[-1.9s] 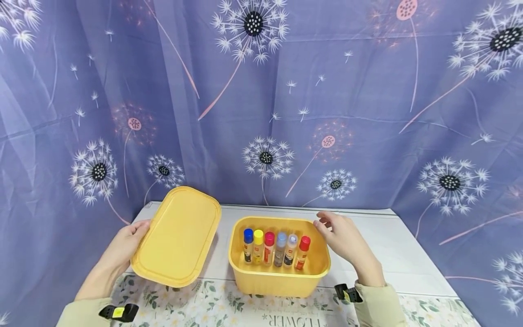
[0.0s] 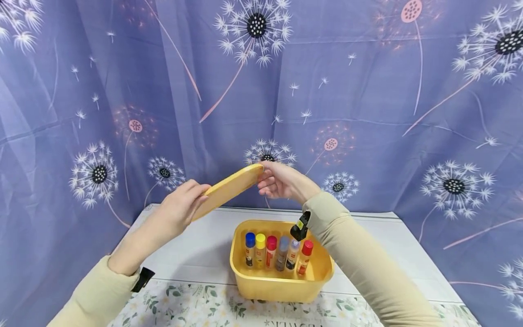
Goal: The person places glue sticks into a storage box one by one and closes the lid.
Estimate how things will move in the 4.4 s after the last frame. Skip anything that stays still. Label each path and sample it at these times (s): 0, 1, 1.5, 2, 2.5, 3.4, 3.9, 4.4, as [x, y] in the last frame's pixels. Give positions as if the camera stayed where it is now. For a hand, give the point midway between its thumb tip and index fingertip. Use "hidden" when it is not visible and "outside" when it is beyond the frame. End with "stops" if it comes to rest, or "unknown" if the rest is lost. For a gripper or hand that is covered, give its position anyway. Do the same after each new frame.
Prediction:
yellow plastic box lid: [226, 190] [256, 199] [267, 209] [276, 219] [280, 234] [283, 246] [283, 247] hidden
left hand: [212, 195] [218, 198] [218, 201] [231, 222] [229, 233] [235, 242] [236, 243] unknown
right hand: [262, 171] [301, 189] [314, 201] [321, 215] [325, 235] [334, 251] [332, 254] unknown

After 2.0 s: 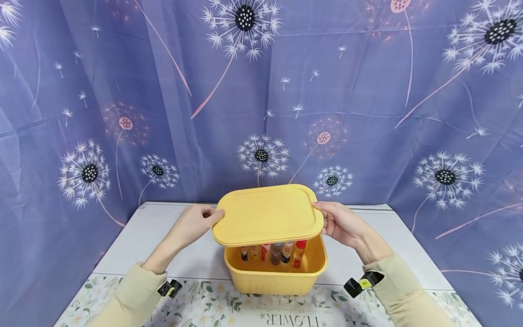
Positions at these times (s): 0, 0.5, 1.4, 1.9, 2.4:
yellow plastic box lid: [268, 214] [273, 229] [276, 240] [276, 242] hidden
left hand: [223, 218] [222, 229] [229, 238] [230, 239] unknown
right hand: [313, 209] [318, 229] [326, 244] [325, 247] unknown

